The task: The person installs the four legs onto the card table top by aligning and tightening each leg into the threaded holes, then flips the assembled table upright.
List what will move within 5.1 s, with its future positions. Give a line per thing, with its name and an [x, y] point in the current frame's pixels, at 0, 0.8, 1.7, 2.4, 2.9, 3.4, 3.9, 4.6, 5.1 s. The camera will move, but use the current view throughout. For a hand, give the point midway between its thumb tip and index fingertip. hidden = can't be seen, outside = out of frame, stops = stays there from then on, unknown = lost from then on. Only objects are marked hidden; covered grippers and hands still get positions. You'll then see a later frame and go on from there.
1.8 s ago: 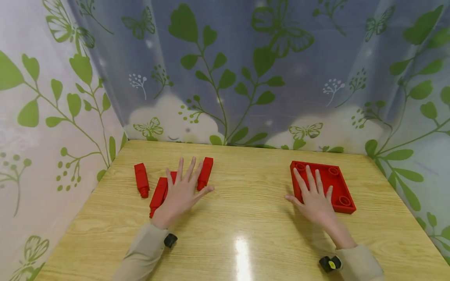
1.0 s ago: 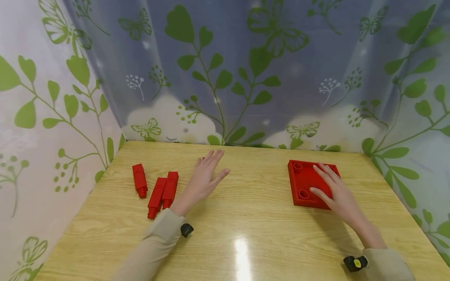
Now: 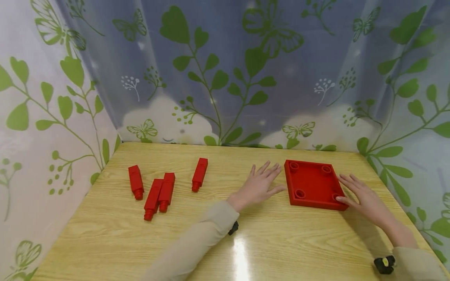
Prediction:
red square table top: [315, 184] [315, 184] [307, 185] [301, 185] [297, 185] [294, 185] [289, 186] [281, 187] [274, 188]
left hand: [281, 175] [293, 186] unknown
right hand: [332, 184] [331, 189] [324, 190] [317, 191] [314, 190] [310, 191] [305, 192] [298, 193] unknown

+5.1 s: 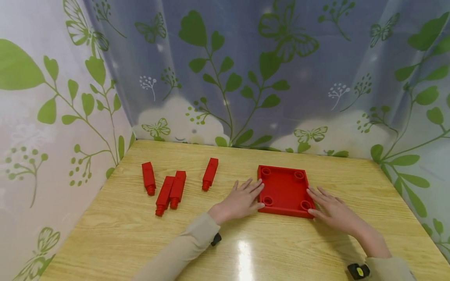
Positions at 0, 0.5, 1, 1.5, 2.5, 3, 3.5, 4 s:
red square table top: [284, 191] [277, 191] [270, 192] [264, 193] [252, 196] stops

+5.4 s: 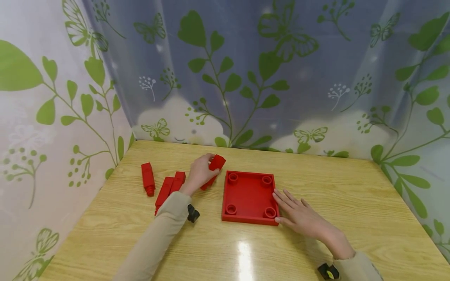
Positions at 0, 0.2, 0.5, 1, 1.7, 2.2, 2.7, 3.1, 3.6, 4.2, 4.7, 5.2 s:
red table leg: [213, 171] [214, 169] [219, 162] [237, 157] [266, 158] [270, 166] stops
left hand: [218, 161] [218, 158] [220, 155] [236, 150] [264, 151] [269, 158] [272, 159] [276, 159] [274, 159] stops

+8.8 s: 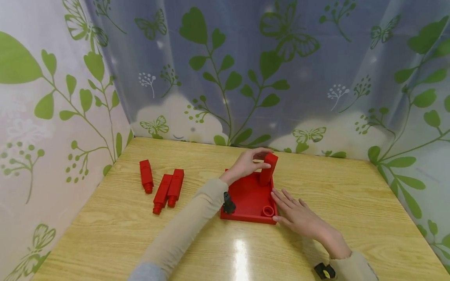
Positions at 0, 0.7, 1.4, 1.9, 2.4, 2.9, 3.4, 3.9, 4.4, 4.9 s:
left hand: [270, 158] [272, 161] [271, 161] [273, 161] [271, 160] [271, 161] [272, 162] [271, 162] [271, 162] [257, 158]

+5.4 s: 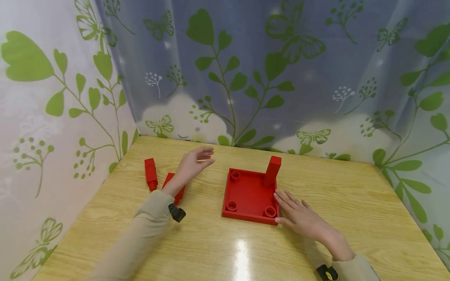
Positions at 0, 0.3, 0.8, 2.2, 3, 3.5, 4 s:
red table leg: [179, 194] [179, 194] [179, 186] [184, 179] [206, 158] [230, 151] [238, 158]
left hand: [215, 154] [193, 157] [187, 169] [194, 166] [209, 150] [230, 143] [238, 150]

